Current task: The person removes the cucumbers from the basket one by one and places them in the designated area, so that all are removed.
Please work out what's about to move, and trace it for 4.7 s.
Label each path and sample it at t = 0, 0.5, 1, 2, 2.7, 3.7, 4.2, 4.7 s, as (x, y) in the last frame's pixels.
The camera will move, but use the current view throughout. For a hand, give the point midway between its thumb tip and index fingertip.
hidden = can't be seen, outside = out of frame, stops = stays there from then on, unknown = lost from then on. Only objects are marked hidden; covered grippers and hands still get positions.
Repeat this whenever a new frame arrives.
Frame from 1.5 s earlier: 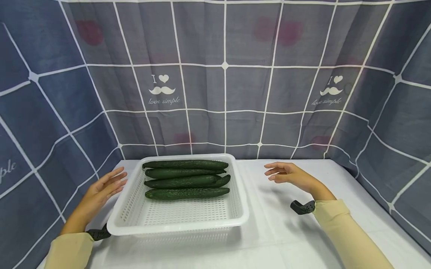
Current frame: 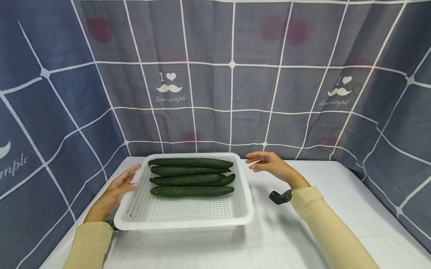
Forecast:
long slender dark green cucumber: (191, 162) (191, 162) (191, 162) (191, 162) (191, 161) (190, 159) (191, 154) (197, 149)
right hand: (249, 163) (241, 155) (228, 154) (209, 155) (202, 162) (201, 161) (201, 153) (205, 148)

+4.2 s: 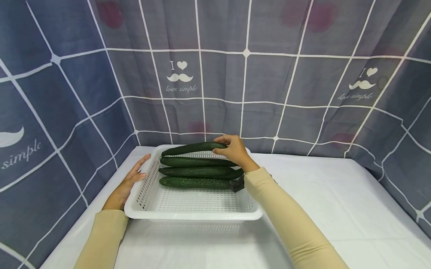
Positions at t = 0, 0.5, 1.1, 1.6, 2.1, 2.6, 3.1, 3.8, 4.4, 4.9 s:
long slender dark green cucumber: (201, 147) (207, 143) (215, 139) (220, 140) (232, 144) (244, 148) (258, 152) (272, 157) (287, 155) (295, 156)
right hand: (211, 147) (216, 142) (227, 139) (237, 140) (251, 145) (265, 149) (278, 154) (292, 158) (308, 156) (317, 159)

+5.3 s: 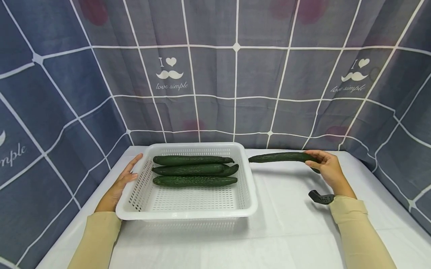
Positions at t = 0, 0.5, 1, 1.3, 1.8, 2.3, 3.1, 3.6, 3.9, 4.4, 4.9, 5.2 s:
long slender dark green cucumber: (286, 156) (283, 160) (281, 166) (282, 167) (276, 168) stops
right hand: (305, 158) (297, 161) (294, 166) (293, 168) (289, 162) (279, 159) (262, 163) (246, 162) (236, 158) (223, 154) (215, 149) (211, 148)

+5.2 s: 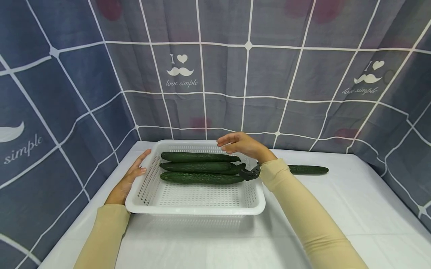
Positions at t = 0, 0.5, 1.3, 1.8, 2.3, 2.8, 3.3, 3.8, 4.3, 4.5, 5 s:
thick curved dark green cucumber: (200, 157) (200, 157) (199, 158) (198, 159) (197, 157) (197, 150) (200, 145) (207, 141) (217, 141) (224, 142) (239, 145)
right hand: (219, 147) (211, 149) (208, 159) (206, 161) (205, 158) (201, 150) (204, 146) (213, 143) (226, 143) (232, 144) (249, 147)

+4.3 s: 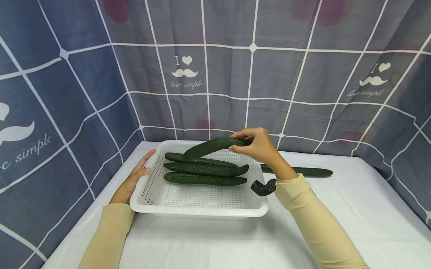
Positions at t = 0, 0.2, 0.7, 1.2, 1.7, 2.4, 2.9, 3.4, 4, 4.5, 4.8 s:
thick curved dark green cucumber: (221, 143) (228, 143) (243, 147) (255, 153) (269, 159) (284, 164) (292, 163) (299, 164) (295, 169) (293, 172) (292, 174)
right hand: (229, 144) (236, 145) (253, 148) (264, 155) (279, 161) (296, 166) (305, 166) (312, 167) (302, 171) (299, 174) (299, 176)

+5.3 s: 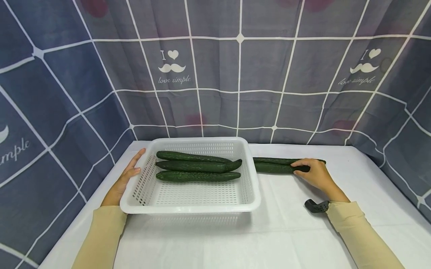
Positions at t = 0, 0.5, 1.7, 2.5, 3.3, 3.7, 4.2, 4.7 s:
right hand: (293, 170) (289, 166) (263, 163) (245, 154) (221, 149) (212, 147) (205, 150) (197, 151)

